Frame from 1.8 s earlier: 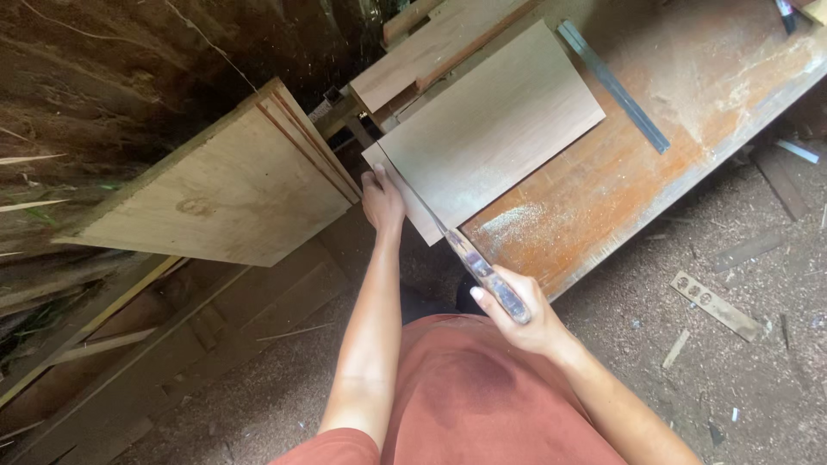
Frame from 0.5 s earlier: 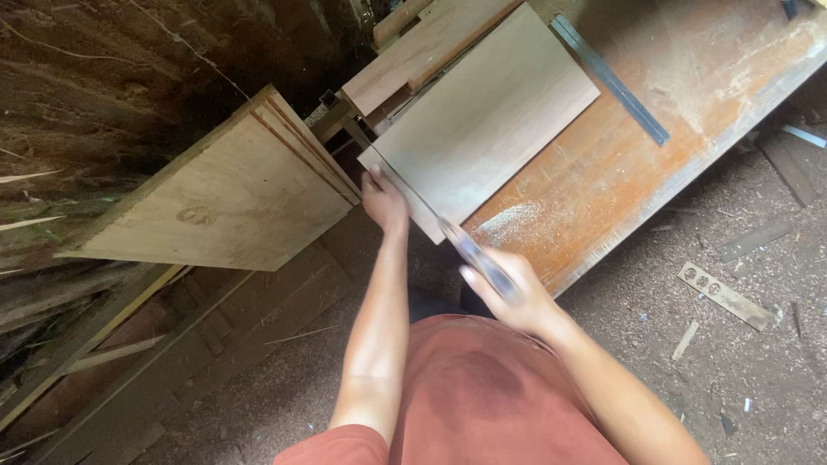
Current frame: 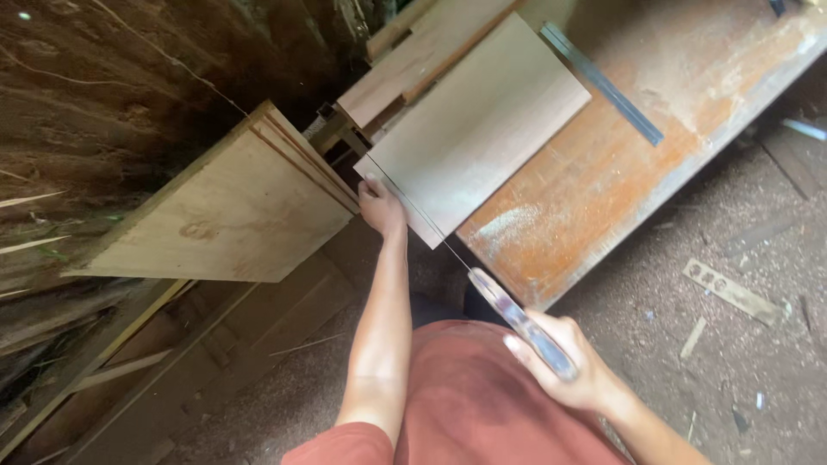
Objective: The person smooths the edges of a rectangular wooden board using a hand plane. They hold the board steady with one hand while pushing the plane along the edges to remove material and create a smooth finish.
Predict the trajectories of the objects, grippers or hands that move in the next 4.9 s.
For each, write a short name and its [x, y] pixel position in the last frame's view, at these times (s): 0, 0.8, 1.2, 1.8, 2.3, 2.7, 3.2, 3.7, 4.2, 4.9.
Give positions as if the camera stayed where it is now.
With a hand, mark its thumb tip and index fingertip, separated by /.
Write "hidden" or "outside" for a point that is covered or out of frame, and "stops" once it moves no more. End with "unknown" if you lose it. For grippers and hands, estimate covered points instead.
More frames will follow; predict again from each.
light rectangular plywood board: [476, 132] [496, 153] [496, 149] [511, 147] [523, 184] [539, 217] [564, 215] [580, 224] [606, 199] [610, 191]
hand saw with worn handle: [494, 292] [475, 277] [487, 269] [517, 275] [518, 315] [568, 354] [616, 373] [738, 359] [808, 302] outside
left hand: [370, 175]/[379, 187] [388, 195]/[397, 205] [392, 202]/[404, 212] [401, 170]/[395, 172] [497, 221]/[508, 176] [519, 260]/[522, 210] [548, 264]/[542, 205] [601, 264]/[560, 228] [638, 228]/[614, 187] [655, 197]/[619, 163]
right hand: [512, 340]/[522, 341] [483, 312]/[501, 317] [502, 303]/[521, 309] [533, 314]/[547, 313] [536, 368]/[557, 369] [597, 403]/[616, 401] [648, 423]/[663, 417] [792, 388]/[794, 376] outside outside

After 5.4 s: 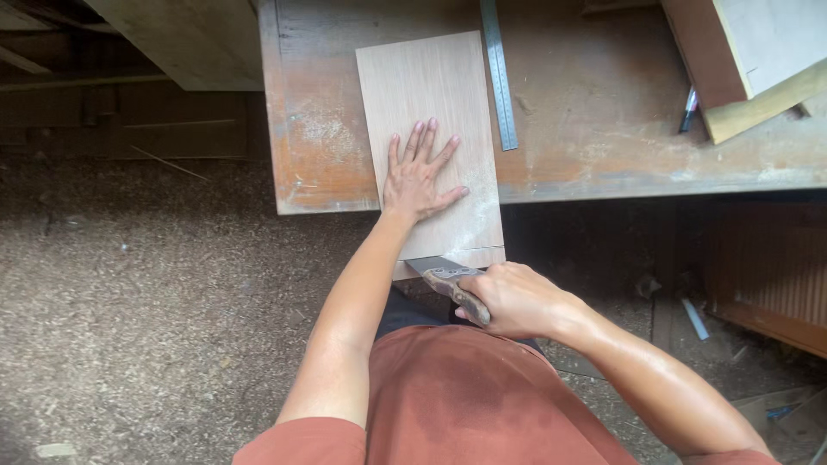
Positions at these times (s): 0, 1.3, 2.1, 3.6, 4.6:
light rectangular plywood board: [432, 152] [437, 144] [437, 137] [443, 127] [441, 126]
hand saw with worn handle: [443, 280] [492, 274] [441, 254] [446, 238] [520, 236]
left hand: [467, 193]/[458, 135] [469, 194]/[464, 134] [471, 184]/[462, 124] [477, 178]/[470, 117] [480, 169]/[466, 109]
right hand: [457, 310]/[465, 292] [526, 311]/[533, 301] [458, 286]/[470, 277] [460, 260]/[472, 258] [557, 266]/[575, 255]

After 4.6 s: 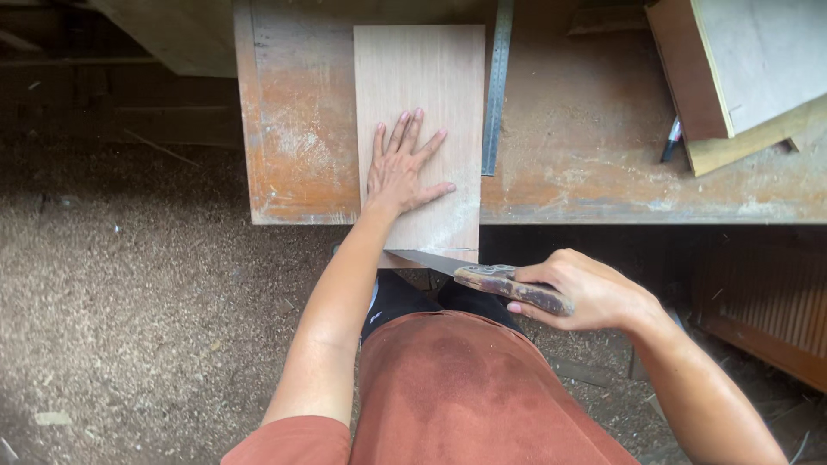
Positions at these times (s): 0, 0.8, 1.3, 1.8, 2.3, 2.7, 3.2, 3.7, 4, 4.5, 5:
light rectangular plywood board: [419, 145] [425, 138] [425, 138] [428, 138] [407, 148] [380, 157] [376, 155] [375, 148] [376, 147] stops
hand saw with worn handle: [478, 276] [455, 268] [485, 262] [475, 270] [453, 276] [446, 289] [426, 291] [382, 273] [415, 280] [408, 273] [464, 272]
left hand: [456, 191]/[445, 129] [467, 188]/[455, 124] [470, 190]/[460, 125] [463, 197]/[461, 130] [439, 187]/[434, 125] [426, 189]/[411, 130] [431, 185]/[412, 128] [430, 183]/[414, 125] [433, 181]/[415, 123] [442, 182]/[422, 124] [443, 182]/[423, 124]
right hand: [510, 311]/[530, 300] [483, 298]/[503, 289] [527, 290]/[539, 285] [514, 302]/[516, 297] [482, 308]/[498, 305] [479, 322]/[498, 313] [456, 328]/[469, 319] [399, 297]/[407, 287] [439, 313]/[455, 304] [430, 296]/[442, 293] [503, 305]/[507, 294]

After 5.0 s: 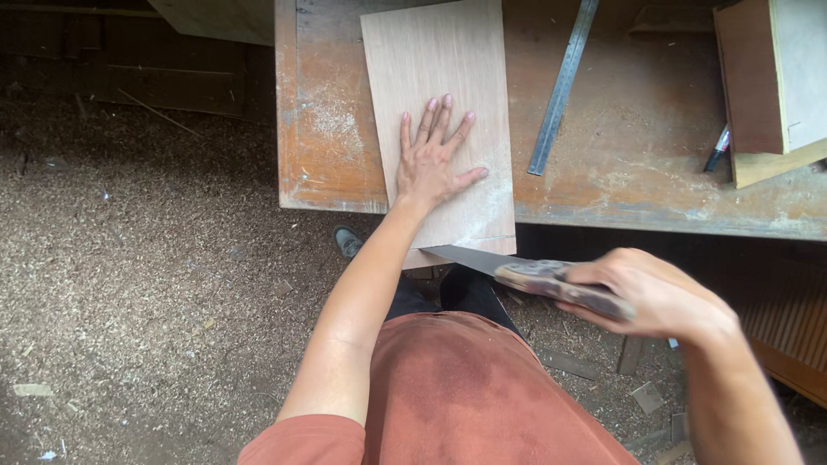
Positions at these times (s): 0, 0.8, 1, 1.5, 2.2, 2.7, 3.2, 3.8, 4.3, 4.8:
light rectangular plywood board: [443, 132] [449, 142] [452, 140] [430, 148] [358, 123] [322, 67] [282, 70] [283, 25] outside outside
hand saw with worn handle: [519, 273] [505, 275] [500, 280] [450, 285] [338, 243] [227, 164] [108, 126] [96, 50] outside outside
left hand: [488, 174]/[473, 111] [486, 182]/[478, 119] [484, 184]/[481, 120] [445, 186]/[445, 135] [271, 154]/[251, 137] [260, 132]/[268, 144] [209, 100]/[223, 118] [202, 43]/[219, 64] outside outside
right hand: [563, 310]/[565, 298] [551, 305]/[558, 297] [538, 311]/[546, 307] [483, 322]/[497, 317] [352, 288]/[378, 290] [237, 211]/[264, 222] [111, 183]/[133, 184] [90, 115]/[118, 125] [99, 44]/[127, 69] outside

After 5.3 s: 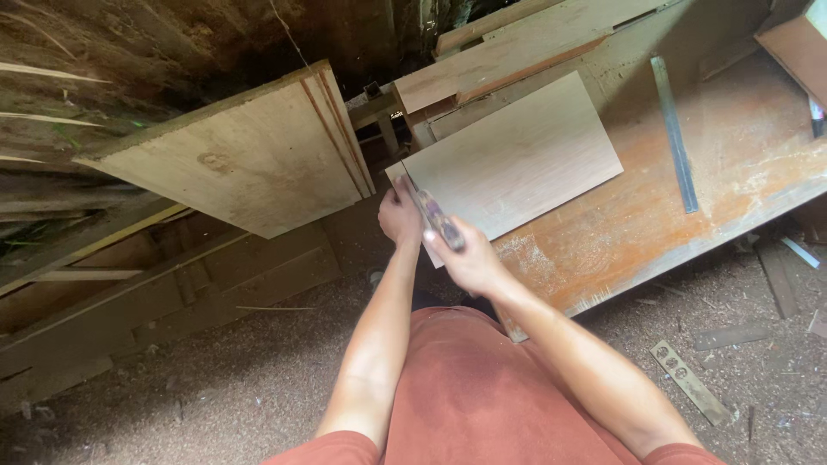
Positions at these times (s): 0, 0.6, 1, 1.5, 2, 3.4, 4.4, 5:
light rectangular plywood board: [507, 165] [504, 160] [500, 151] [501, 152] [507, 158] [490, 158] [505, 158] [502, 155]
hand saw with worn handle: [432, 211] [449, 233] [453, 250] [447, 232] [444, 220] [472, 293] [437, 214] [428, 211]
left hand: [398, 176]/[407, 194] [398, 170]/[404, 182] [395, 165]/[397, 174] [396, 162]/[400, 172] [401, 164]/[408, 179] [386, 160]/[395, 179] [399, 174]/[405, 188] [396, 173]/[403, 189]
right hand: [426, 235]/[436, 242] [453, 266]/[460, 270] [452, 288]/[465, 294] [451, 272]/[456, 273] [445, 253]/[455, 259] [480, 343]/[481, 334] [439, 244]/[445, 245] [427, 237]/[437, 245]

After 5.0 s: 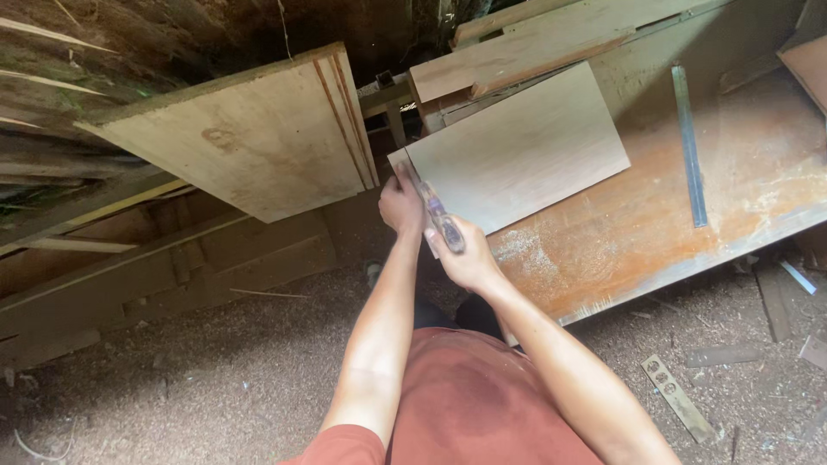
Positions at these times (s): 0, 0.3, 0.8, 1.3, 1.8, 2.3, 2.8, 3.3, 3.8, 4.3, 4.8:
hand saw with worn handle: [433, 207] [468, 281] [433, 205] [463, 259] [441, 227] [465, 272] [475, 296] [471, 303] [439, 238] [427, 218] [467, 274]
left hand: [402, 167]/[408, 185] [390, 155]/[393, 171] [400, 176]/[405, 188] [400, 174]/[409, 188] [401, 178]/[409, 190] [400, 184]/[407, 193] [397, 182]/[405, 190] [395, 177]/[401, 185] [400, 184]/[409, 197] [407, 186]/[414, 195] [399, 186]/[405, 197]
right hand: [430, 233]/[440, 242] [475, 334]/[482, 337] [429, 229]/[438, 235] [465, 310]/[471, 313] [441, 264]/[455, 272] [469, 329]/[485, 337] [480, 347]/[490, 351] [475, 354]/[483, 353] [438, 270]/[447, 275] [420, 242]/[430, 240] [474, 317]/[484, 321]

